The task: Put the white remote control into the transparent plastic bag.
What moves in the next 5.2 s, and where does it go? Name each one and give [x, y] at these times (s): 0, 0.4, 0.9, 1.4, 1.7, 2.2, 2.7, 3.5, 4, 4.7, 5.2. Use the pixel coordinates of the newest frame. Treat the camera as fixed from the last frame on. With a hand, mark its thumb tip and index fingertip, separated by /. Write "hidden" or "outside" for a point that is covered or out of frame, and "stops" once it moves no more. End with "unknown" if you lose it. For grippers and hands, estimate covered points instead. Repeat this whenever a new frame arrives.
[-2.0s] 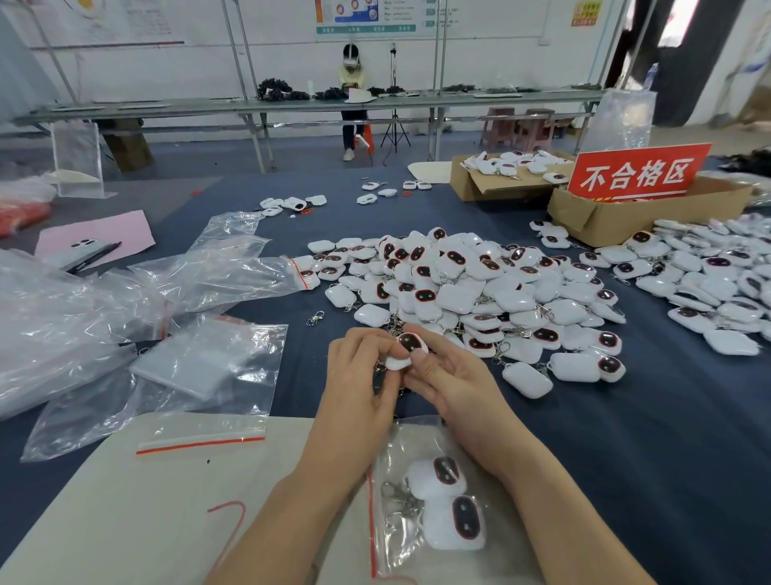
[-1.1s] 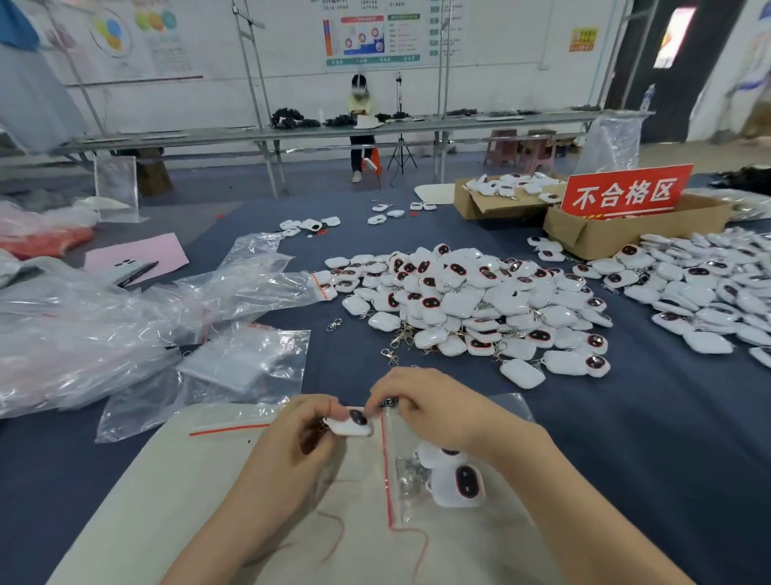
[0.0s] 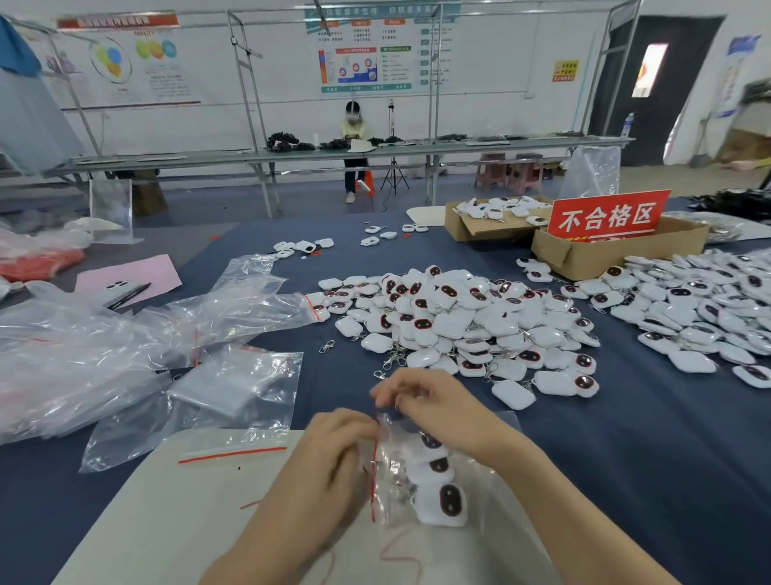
white remote control with keychain: [423, 358] [423, 358] [413, 362] [402, 348] [402, 353] [404, 360] [412, 359] [412, 354] [414, 355] [410, 364] [408, 358]
left hand: [349, 444]/[385, 444] [362, 375]/[377, 366] [409, 367]/[407, 357] [402, 352]/[407, 338] [401, 360]/[407, 352] [404, 361]/[410, 354] [418, 369]/[427, 347] [409, 363]/[405, 334] [409, 368]/[408, 334] [398, 369]/[408, 361] [402, 363]/[404, 362]
right hand: [405, 399]/[378, 408] [428, 373]/[431, 343] [424, 371]/[423, 350] [408, 361]/[403, 381] [408, 362]/[402, 350] [411, 363]/[406, 354] [420, 359]/[415, 353] [415, 361]/[419, 354] [418, 361]/[421, 345] [410, 372]/[412, 351] [411, 366]/[410, 356]

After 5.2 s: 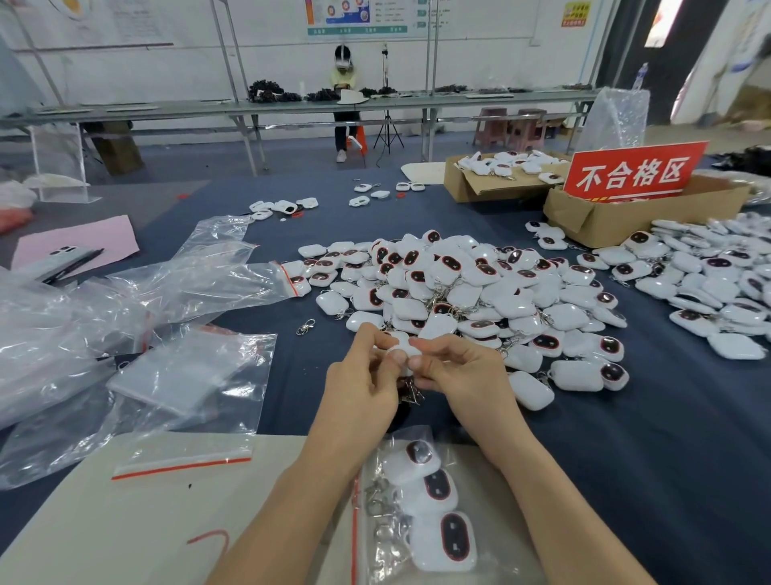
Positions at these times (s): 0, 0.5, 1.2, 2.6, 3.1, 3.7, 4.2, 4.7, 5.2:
white remote control with keychain: [402, 351] [404, 354] [407, 347] [412, 350] [410, 352] [304, 452] [364, 501] [402, 534] [438, 520]
transparent zip bag with red seal: [436, 509] [436, 509] [436, 509] [436, 509] [436, 509] [436, 509] [443, 509] [450, 499] [453, 501]
left hand: [394, 351]/[397, 351] [394, 341]/[407, 339] [389, 358]/[401, 326] [407, 354]/[410, 330] [401, 352]/[410, 338] [287, 460]/[298, 448] [349, 527]/[363, 501] [371, 529]/[375, 454] [367, 491]/[377, 452]
right hand: [406, 355]/[405, 345] [412, 342]/[406, 336] [409, 358]/[407, 320] [419, 353]/[415, 327] [422, 349]/[419, 344] [399, 411]/[337, 428] [385, 424]/[359, 462] [387, 421]/[356, 435] [394, 413]/[361, 425]

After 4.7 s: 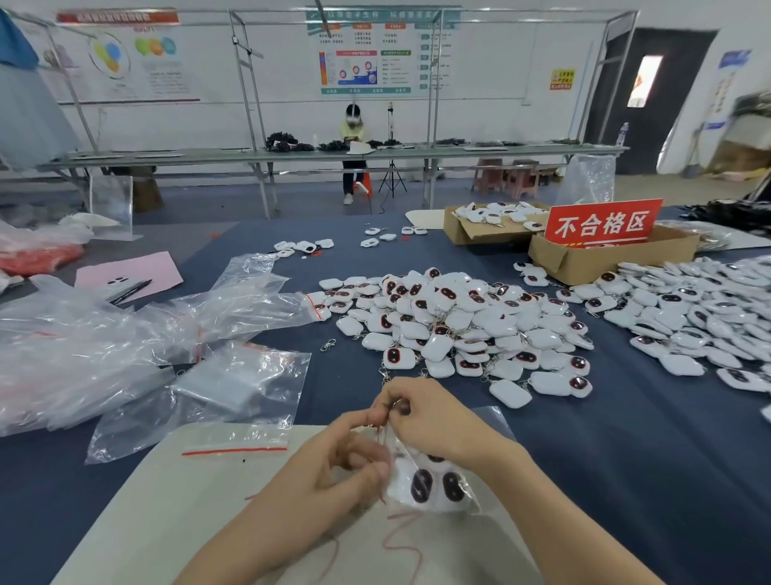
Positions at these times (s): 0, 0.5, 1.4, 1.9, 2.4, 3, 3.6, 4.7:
white remote control with keychain: [411, 484] [437, 477] stops
transparent zip bag with red seal: [446, 468] [448, 466] [432, 461] stops
left hand: [389, 478]/[391, 425] [384, 458]/[392, 429] [394, 354]/[379, 351] [396, 352]/[401, 337] [398, 355]/[407, 353] [401, 356]/[410, 354] [407, 371]/[410, 355] [408, 362]/[405, 332]
right hand: [398, 412]/[374, 421] [404, 405]/[378, 412] [434, 360]/[429, 345] [412, 354]/[404, 340] [412, 356]/[410, 349] [414, 356]/[412, 354] [412, 359]/[411, 354] [413, 362]/[413, 338]

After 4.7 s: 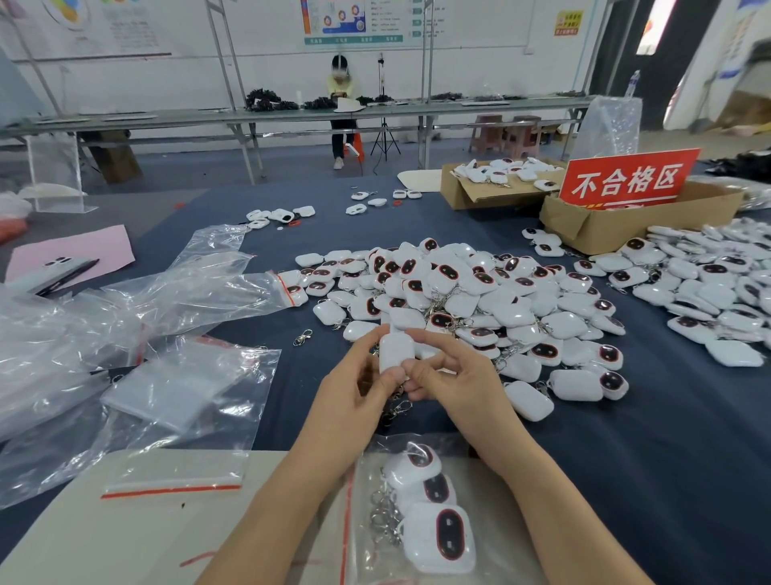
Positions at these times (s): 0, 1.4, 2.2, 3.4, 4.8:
white remote control with keychain: [396, 353] [404, 357] [398, 361] [398, 374] [343, 512]
left hand: [398, 364]/[394, 324] [402, 366]/[404, 328] [386, 364]/[396, 361] [387, 363]/[391, 372] [331, 501]/[346, 486]
right hand: [404, 362]/[404, 331] [416, 348]/[395, 334] [406, 361]/[399, 362] [406, 361]/[405, 370] [375, 440]/[344, 474]

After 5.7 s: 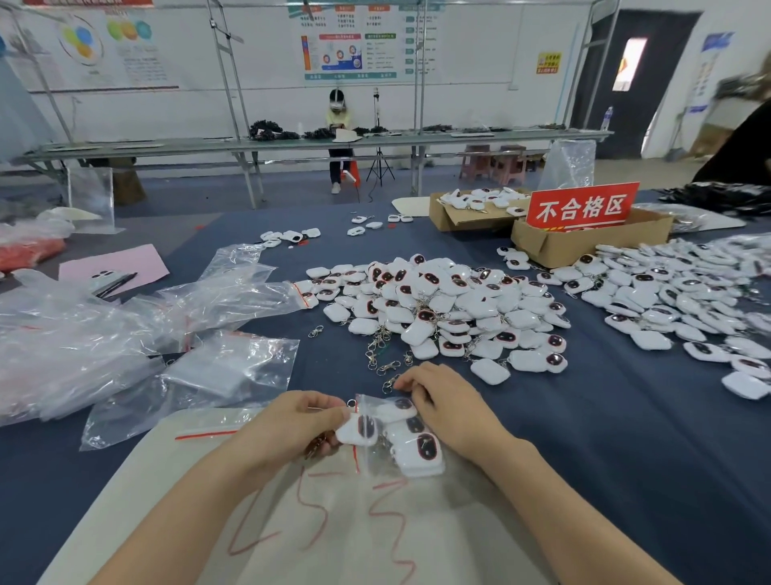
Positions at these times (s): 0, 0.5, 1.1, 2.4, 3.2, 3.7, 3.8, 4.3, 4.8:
white remote control with keychain: [358, 429] [385, 414] [404, 433] stops
white remote control with keychain: [417, 332] [417, 332] [417, 332] [396, 340] [400, 344] [399, 342] stops
left hand: [348, 413]/[347, 418] [364, 416]/[363, 397] [335, 389]/[351, 374] [389, 336]/[396, 328] [396, 340]/[406, 330] [402, 346]/[407, 330] [406, 350]/[408, 330] [403, 350]/[404, 332] [400, 340]/[398, 318]
right hand: [415, 385]/[393, 388] [382, 385]/[372, 390] [398, 355]/[384, 355] [398, 338]/[395, 332] [405, 338]/[401, 336] [406, 334]/[400, 332] [406, 334]/[401, 329] [406, 336]/[400, 332] [400, 342]/[396, 316]

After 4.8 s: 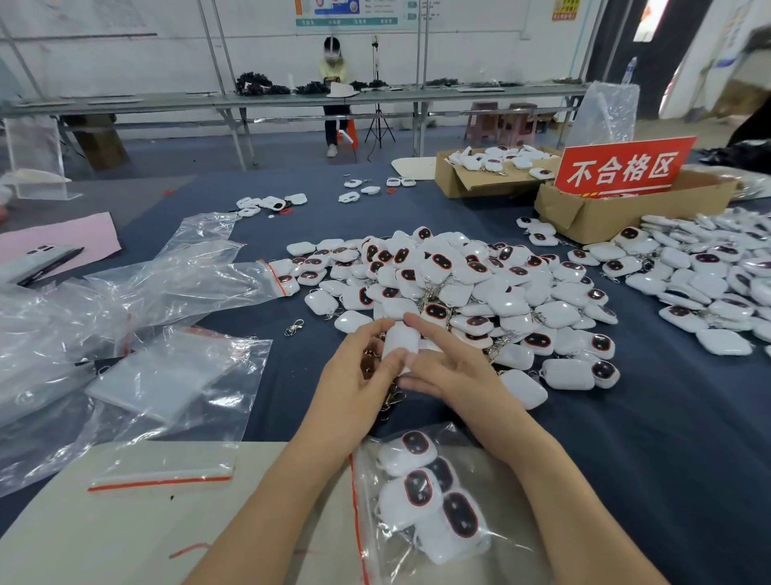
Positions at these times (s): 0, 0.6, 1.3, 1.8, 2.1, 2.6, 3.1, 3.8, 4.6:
white remote control with keychain: [401, 344] [409, 351] [417, 358] [409, 347] [404, 348] [409, 354] [408, 349] [381, 362] [353, 531]
left hand: [401, 348]/[399, 317] [407, 355]/[410, 337] [408, 350]/[411, 353] [412, 355]/[410, 320] [405, 355]/[404, 313] [393, 359]/[411, 325] [401, 342]/[407, 316] [358, 374]/[370, 345] [326, 506]/[340, 509]
right hand: [401, 352]/[396, 315] [412, 355]/[399, 331] [413, 352]/[403, 344] [411, 341]/[407, 325] [411, 357]/[403, 325] [412, 359]/[405, 341] [421, 337]/[406, 330] [396, 349]/[393, 312] [380, 433]/[352, 479]

